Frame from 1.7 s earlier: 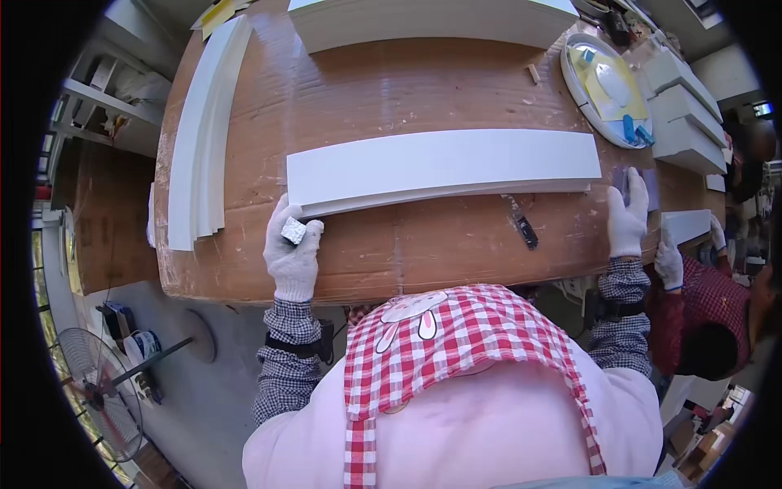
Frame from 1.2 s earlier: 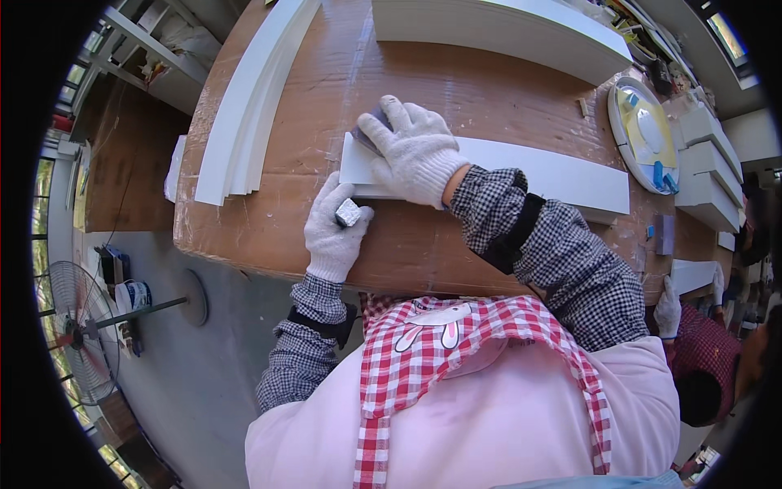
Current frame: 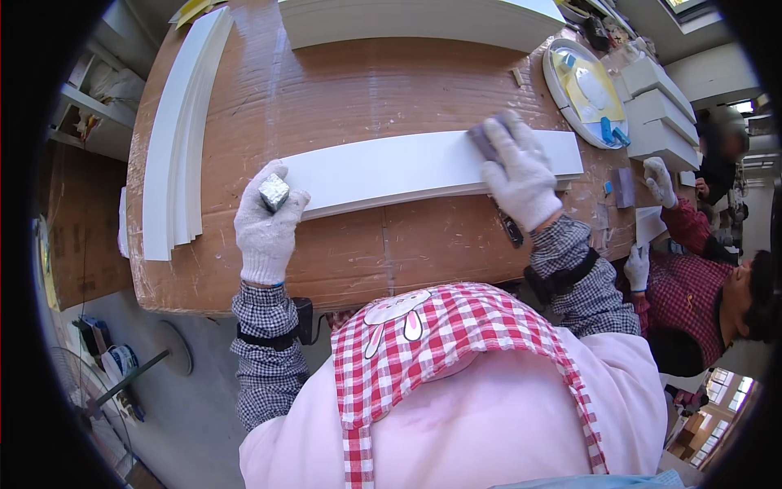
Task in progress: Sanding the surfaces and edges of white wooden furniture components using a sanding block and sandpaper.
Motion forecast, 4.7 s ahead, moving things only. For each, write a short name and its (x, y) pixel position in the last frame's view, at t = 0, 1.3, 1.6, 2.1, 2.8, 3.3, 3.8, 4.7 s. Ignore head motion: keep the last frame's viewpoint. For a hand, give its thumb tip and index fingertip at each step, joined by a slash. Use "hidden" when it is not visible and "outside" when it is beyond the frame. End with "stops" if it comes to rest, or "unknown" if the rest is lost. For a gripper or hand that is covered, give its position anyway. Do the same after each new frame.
purple-grey sanding block: (489, 137) (526, 151) (567, 164) (581, 155) (608, 157) (421, 177) (483, 177) (579, 144)
blue putty applicator with white tip: (274, 192) (367, 155) (388, 172) (371, 130) (383, 192) (370, 177) (370, 172) (284, 207)
long white wooden slat: (428, 160) (466, 158) (466, 155) (471, 155) (488, 145) (468, 163) (468, 166) (457, 159)
left hand: (295, 194)/(280, 168) (376, 160)/(367, 130) (391, 179)/(394, 143) (382, 153)/(372, 115) (369, 193)/(387, 162) (380, 185)/(373, 158) (382, 183)/(376, 155) (314, 206)/(296, 183)
right hand: (491, 163)/(491, 125) (509, 179)/(515, 144) (573, 180)/(589, 152) (582, 166)/(595, 149) (608, 170)/(615, 152) (440, 205)/(433, 166) (491, 204)/(494, 168) (572, 159)/(591, 132)

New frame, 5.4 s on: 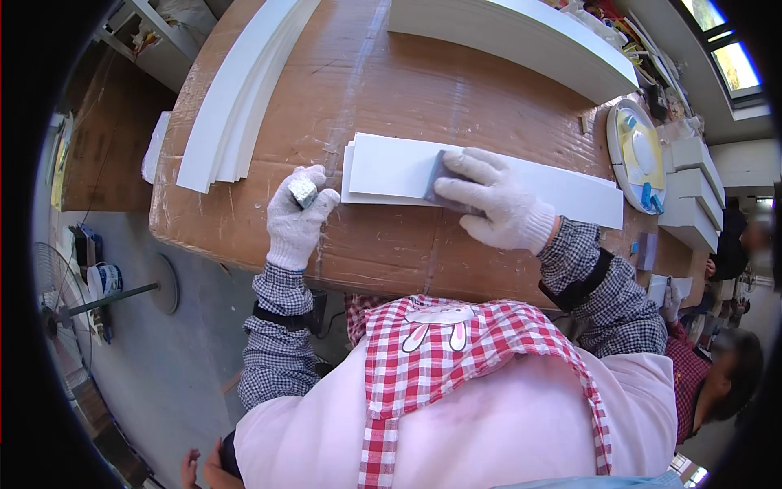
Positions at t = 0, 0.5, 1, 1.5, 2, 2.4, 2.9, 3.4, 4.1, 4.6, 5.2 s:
purple-grey sanding block: (446, 180) (406, 182) (368, 156) (524, 163) (451, 204) (633, 246) (608, 187) (628, 242) stops
blue putty applicator with white tip: (303, 191) (344, 112) (345, 112) (339, 114) (328, 118) (323, 114) (417, 154) (534, 240) (525, 251) (566, 267) (624, 208)
long white wooden slat: (503, 181) (499, 175) (501, 177) (491, 178) (498, 181) (504, 183) (514, 183) (574, 201) (527, 187) (536, 199) (531, 199)
left hand: (332, 191)/(319, 173) (361, 130)/(348, 127) (361, 128)/(352, 128) (356, 132)/(349, 132) (347, 135)/(344, 133) (348, 127)/(341, 119) (427, 164)/(424, 137) (552, 267)/(564, 210) (448, 206)/(471, 144) (429, 202)/(469, 157) (417, 205)/(451, 161)
right hand: (461, 208)/(433, 181) (421, 206)/(392, 183) (396, 190)/(365, 168) (531, 184)/(523, 151) (470, 234)/(449, 213) (622, 251)/(637, 234) (595, 203)/(607, 182) (589, 251)/(590, 228) (545, 241)/(522, 237) (580, 268)/(568, 250) (627, 210)/(629, 200)

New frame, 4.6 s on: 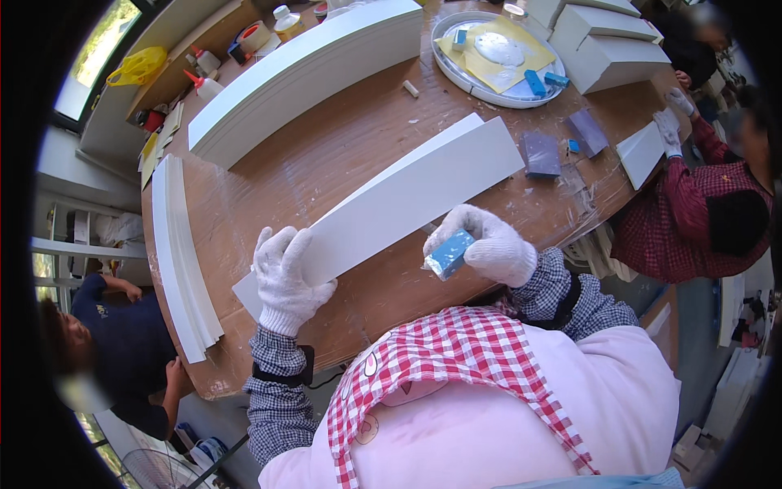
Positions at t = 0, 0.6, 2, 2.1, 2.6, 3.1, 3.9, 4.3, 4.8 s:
purple-grey sanding block: (541, 153) (541, 153) (541, 153) (541, 153) (541, 153) (541, 153) (536, 140) (373, 214) (350, 220)
blue putty applicator with white tip: (450, 253) (512, 123) (498, 112) (511, 106) (477, 148) (412, 220) (261, 322) (265, 325) (271, 326)
long white wooden slat: (391, 210) (391, 212) (381, 220) (371, 222) (160, 218) (165, 266) stops
long white wooden slat: (379, 181) (379, 181) (379, 181) (379, 181) (379, 181) (379, 181) (387, 201) (371, 205) (380, 210)
left hand: (325, 277)/(309, 232) (321, 283)/(314, 236) (323, 284)/(313, 238) (325, 284)/(313, 237) (192, 285)/(159, 275) (225, 279)/(180, 253) (270, 308)/(257, 301) (275, 308)/(258, 299) (281, 310)/(263, 302)
right hand: (462, 245)/(445, 233) (513, 124)/(513, 109) (502, 112)/(500, 102) (514, 105)/(509, 95) (487, 147)/(477, 128) (424, 198)/(396, 204) (527, 154)/(547, 122) (398, 227)/(385, 186) (377, 231)/(361, 191)

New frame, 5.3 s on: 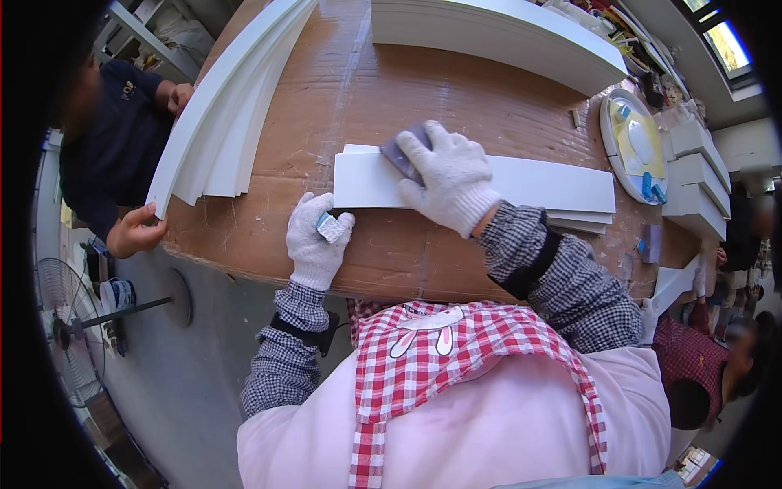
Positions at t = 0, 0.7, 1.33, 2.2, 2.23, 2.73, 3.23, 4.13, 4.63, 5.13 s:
purple-grey sanding block: (406, 150) (344, 199) (545, 177) (632, 228) stops
blue putty applicator with white tip: (331, 229) (308, 138) (382, 178) (501, 224) (520, 238) (625, 199) (612, 176) (616, 181) (619, 178) (623, 180)
long white wooden slat: (495, 183) (487, 179) (482, 182) (561, 196) (561, 196) (520, 189) stops
left hand: (346, 215)/(331, 197) (330, 153)/(325, 150) (385, 179)/(377, 155) (523, 235)/(530, 186) (542, 254)/(553, 200) (505, 220)/(523, 168) (495, 219)/(510, 172) stops
right hand: (415, 177)/(416, 134) (370, 216)/(343, 191) (532, 199)/(548, 166) (587, 238)/(584, 221) (571, 241)/(559, 223) (634, 202)/(626, 186) (614, 178)/(615, 159) (615, 183)/(615, 165) (616, 181)/(618, 165) (620, 184)/(624, 169)

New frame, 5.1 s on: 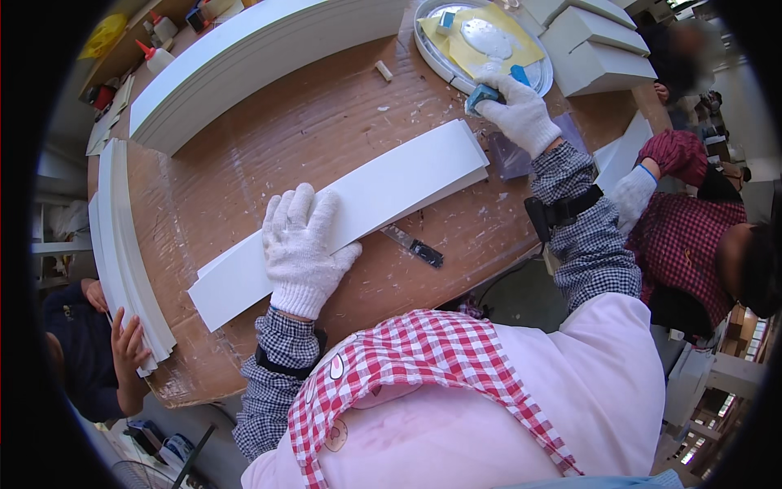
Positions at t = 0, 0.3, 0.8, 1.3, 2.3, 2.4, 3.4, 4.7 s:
blue putty applicator with white tip: (483, 98) (481, 92) (508, 46) (507, 38) hidden hidden (361, 98) (492, 116)
long white wooden slat: (346, 208) (346, 207) (345, 210) (347, 210) (356, 192) (356, 192) (335, 205) (331, 211)
left hand: (347, 248)/(329, 196) (350, 248)/(329, 197) (350, 251)/(330, 201) (350, 254)/(333, 201) (339, 245)/(319, 194) (339, 245)/(319, 194) (329, 247)/(313, 196) (245, 310)/(196, 283)
right hand: (480, 106)/(478, 84) (474, 104)/(472, 81) (504, 43)/(516, 33) (501, 39)/(510, 24) (472, 74)/(473, 65) (474, 72)/(474, 62) (364, 98)/(365, 80) (515, 114)/(481, 112)

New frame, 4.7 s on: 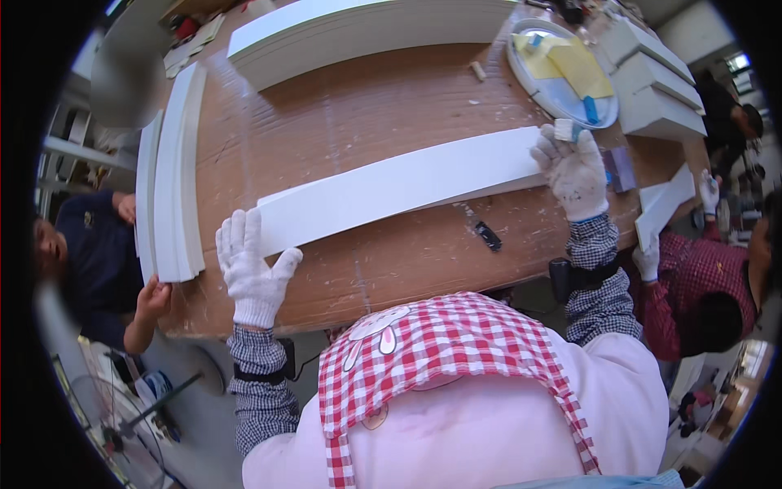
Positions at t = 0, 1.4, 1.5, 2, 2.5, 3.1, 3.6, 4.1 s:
blue putty applicator with white tip: (567, 131) (446, 138) (530, 114) (554, 133) (554, 128) (547, 151) (537, 182) (517, 168)
long white wooden slat: (409, 181) (419, 187) (422, 181) (389, 189) (382, 190) (361, 197) (340, 166) (170, 160)
left hand: (296, 251)/(256, 209) (403, 229)/(389, 182) (403, 227)/(388, 182) (473, 224)/(458, 170) (263, 262)/(232, 249) (329, 246)/(308, 204) (299, 229)/(274, 176) (186, 203)/(152, 194)
right hand: (586, 134)/(559, 126) (478, 122)/(439, 132) (549, 111)/(518, 109) (574, 131)/(539, 127) (569, 125)/(536, 126) (562, 143)/(521, 148) (562, 166)/(509, 172) (550, 150)/(494, 159)

